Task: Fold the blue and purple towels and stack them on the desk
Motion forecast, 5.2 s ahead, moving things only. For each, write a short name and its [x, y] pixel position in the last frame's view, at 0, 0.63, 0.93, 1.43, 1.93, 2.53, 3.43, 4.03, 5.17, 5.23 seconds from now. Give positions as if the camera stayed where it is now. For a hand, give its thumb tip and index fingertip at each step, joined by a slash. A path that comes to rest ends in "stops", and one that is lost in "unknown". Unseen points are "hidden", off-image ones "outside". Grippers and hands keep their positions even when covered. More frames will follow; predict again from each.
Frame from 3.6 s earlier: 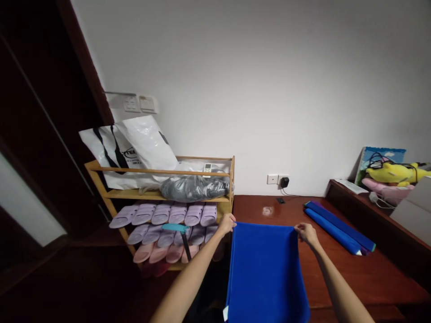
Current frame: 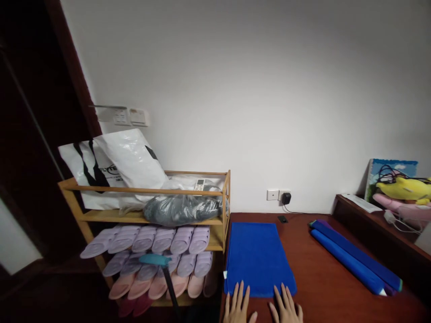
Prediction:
plain blue towel: [258, 257] [256, 240] stops
plain blue towel: [346, 260] [346, 260] [346, 260] [343, 269] [323, 322] outside outside outside outside outside
left hand: [253, 314]/[249, 288] [250, 289]/[246, 269] [248, 287]/[247, 269] [250, 286]/[247, 267] outside outside outside outside outside/[261, 319] outside/[259, 319]
right hand: [271, 304]/[275, 287] [299, 284]/[299, 271] unknown

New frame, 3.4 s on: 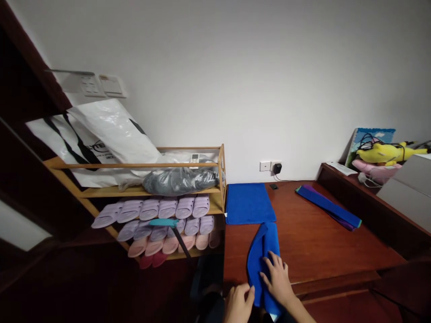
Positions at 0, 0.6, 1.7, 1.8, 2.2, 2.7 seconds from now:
plain blue towel: [265, 265] [268, 265] [272, 262] [274, 265] [278, 267] [282, 263]
left hand: [252, 287]/[254, 299] [252, 292]/[256, 267] [254, 271]/[254, 252] [253, 271]/[252, 252] [242, 279]/[243, 259] [240, 280]/[241, 259]
right hand: [262, 270]/[262, 258] [287, 269]/[284, 253] [289, 264]/[289, 249] [301, 265]/[300, 250] [321, 259]/[319, 246] [334, 260]/[331, 247]

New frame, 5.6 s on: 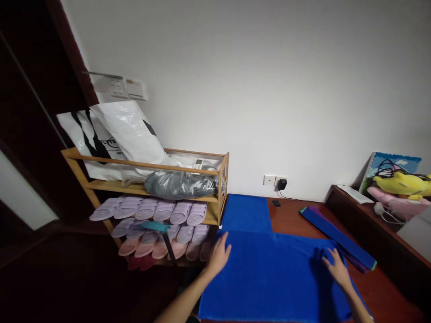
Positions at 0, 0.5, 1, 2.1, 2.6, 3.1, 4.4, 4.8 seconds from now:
plain blue towel: [276, 275] [282, 277] [285, 282] [283, 278] [280, 273] [298, 289] [255, 239] [253, 250]
left hand: [228, 246]/[229, 235] [228, 296]/[232, 273] [223, 300]/[229, 277] [272, 234]/[272, 234] [282, 242]/[279, 236] [278, 223]/[276, 217] [217, 194]/[213, 191] [214, 198]/[211, 192]

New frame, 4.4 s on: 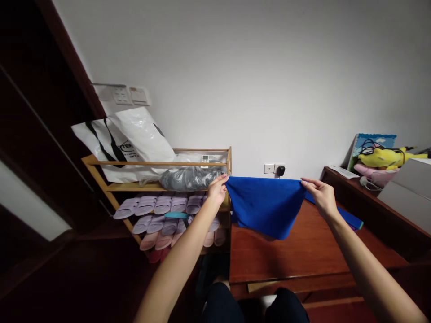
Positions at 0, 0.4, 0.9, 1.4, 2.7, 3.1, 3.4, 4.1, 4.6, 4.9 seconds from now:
plain blue towel: [252, 195] [252, 195] [252, 195] [252, 195] [252, 195] [252, 195] [252, 195] [252, 195] [252, 195] [250, 205]
plain blue towel: [265, 205] [265, 211] [269, 215] [273, 226] [270, 242] [264, 247] [260, 248] [259, 244] [259, 248] [259, 259]
left hand: [231, 176]/[227, 175] [230, 179]/[225, 176] [234, 192]/[232, 192] [236, 201]/[231, 206] [230, 219]/[220, 217] [233, 207]/[231, 208] [236, 203]/[234, 206] [239, 210]/[241, 203] [244, 222]/[243, 213] [243, 244]/[244, 233]
right hand: [303, 182]/[302, 179] [303, 187]/[302, 183] [309, 192]/[308, 187] [324, 195]/[324, 193] [347, 220]/[347, 218] [297, 205]/[300, 209] [282, 205]/[284, 208] [271, 216]/[273, 208] [269, 226]/[272, 217] [278, 249]/[277, 239]

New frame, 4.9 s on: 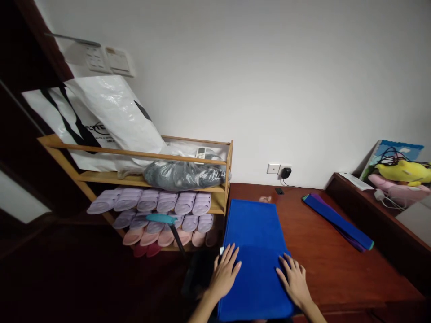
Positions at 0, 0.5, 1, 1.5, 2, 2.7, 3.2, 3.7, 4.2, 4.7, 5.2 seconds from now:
plain blue towel: [254, 226] [266, 276] [266, 276] [266, 276] hidden hidden hidden hidden hidden hidden hidden
plain blue towel: [256, 282] [259, 295] [263, 302] [270, 286] [257, 256] [253, 249] [255, 250] [254, 249] [257, 234] [255, 212] [253, 206]
left hand: [238, 262]/[240, 247] [223, 278]/[227, 268] [224, 293]/[215, 288] [219, 254]/[214, 246] [231, 207]/[229, 207] [242, 234]/[240, 222] [240, 270]/[241, 250] [246, 286]/[247, 264] [252, 274]/[250, 252] [249, 246]/[247, 230] [252, 239]/[247, 224]
right hand: [279, 271]/[278, 257] [290, 275]/[289, 270] [312, 287]/[307, 272] [335, 252]/[331, 246] [289, 212]/[289, 215] [266, 234]/[269, 224] [260, 269]/[260, 251] [268, 276]/[270, 259] [267, 270]/[270, 255] [262, 243]/[266, 231] [270, 236]/[271, 226]

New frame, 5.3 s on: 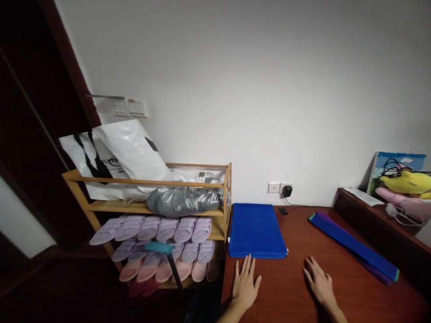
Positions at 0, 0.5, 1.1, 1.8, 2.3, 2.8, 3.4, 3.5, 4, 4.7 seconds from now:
blue towel with green trim: [353, 245] [353, 245] [353, 245] [339, 245] [329, 245] [293, 298] outside outside outside outside
right hand: [306, 271]/[306, 260] [365, 274]/[372, 263] [358, 283]/[357, 283] unknown

